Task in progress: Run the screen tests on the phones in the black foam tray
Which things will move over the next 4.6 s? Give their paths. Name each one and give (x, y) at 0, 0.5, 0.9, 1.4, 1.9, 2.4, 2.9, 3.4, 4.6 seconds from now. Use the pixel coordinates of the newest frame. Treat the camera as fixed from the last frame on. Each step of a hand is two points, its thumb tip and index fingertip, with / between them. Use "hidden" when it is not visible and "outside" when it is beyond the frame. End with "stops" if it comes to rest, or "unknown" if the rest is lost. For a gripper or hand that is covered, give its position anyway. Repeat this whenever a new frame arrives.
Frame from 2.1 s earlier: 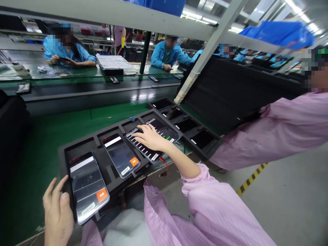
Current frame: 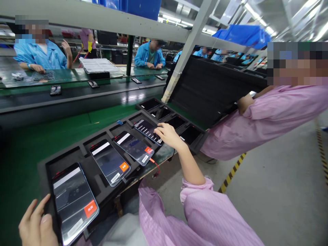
left hand: (46, 211)/(47, 196) (45, 212)/(47, 196) (46, 212)/(47, 194) (35, 200)/(45, 179) (83, 154)/(75, 145) (140, 120)/(132, 115) (136, 121)/(131, 116) unknown
right hand: (155, 130)/(154, 134) (152, 129)/(150, 129) (143, 126)/(140, 125) (151, 126)/(146, 124) (182, 143)/(171, 139) (202, 164)/(188, 159) (199, 166)/(185, 162) (177, 161)/(165, 158) (122, 175)/(112, 174)

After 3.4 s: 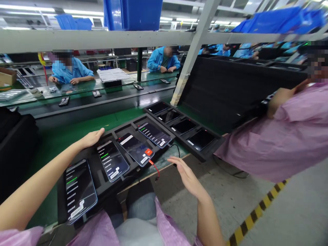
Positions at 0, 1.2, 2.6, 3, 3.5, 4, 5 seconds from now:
right hand: (177, 164)/(167, 161) (116, 170)/(110, 169) (129, 143)/(128, 142) (148, 128)/(145, 130) (152, 128)/(148, 127) (175, 145)/(168, 142) (202, 166)/(191, 161)

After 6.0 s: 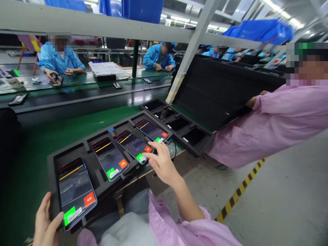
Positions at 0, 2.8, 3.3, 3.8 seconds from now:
left hand: (64, 204)/(48, 191) (58, 188)/(46, 180) unknown
right hand: (150, 157)/(143, 154) (148, 127)/(145, 128) (163, 121)/(159, 129) (165, 126)/(165, 134)

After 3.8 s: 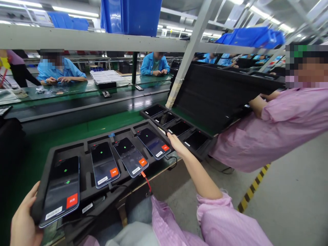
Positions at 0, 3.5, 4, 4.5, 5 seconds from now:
black foam tray with four lit phones: (110, 162) (113, 149) (117, 170) (114, 171) (114, 171)
right hand: (166, 132)/(166, 140) (183, 144)/(182, 143) (172, 137)/(172, 137) (176, 145)/(170, 141) (151, 165)/(143, 170)

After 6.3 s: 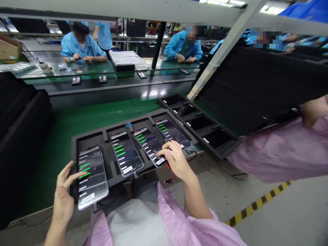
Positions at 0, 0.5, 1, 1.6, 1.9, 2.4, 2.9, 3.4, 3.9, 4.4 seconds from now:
left hand: (59, 189)/(84, 175) (59, 189)/(82, 182) (67, 168)/(80, 164) (58, 174)/(76, 168) (69, 171)/(83, 169) (74, 169)/(69, 154) (81, 174)/(68, 156) (80, 173)/(67, 156) (82, 170)/(66, 157) (81, 169)/(67, 157)
right hand: (165, 151)/(155, 156) (162, 149)/(157, 158) (155, 141)/(152, 143) (131, 155)/(131, 155) (125, 151)/(127, 150) (121, 147)/(122, 150) (130, 149)/(127, 156) (135, 151)/(131, 155) (158, 140)/(154, 144) (153, 139)/(148, 141)

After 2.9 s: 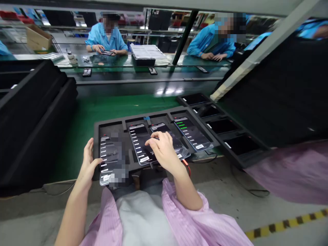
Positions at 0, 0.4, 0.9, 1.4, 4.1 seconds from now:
left hand: (103, 156)/(92, 138) (102, 154)/(91, 138) (104, 152)/(90, 139) (103, 151)/(90, 139) (101, 166)/(89, 151)
right hand: (150, 139)/(145, 146) (156, 142)/(150, 146) (178, 135)/(172, 139) (173, 134)/(166, 136) (196, 154)/(179, 154)

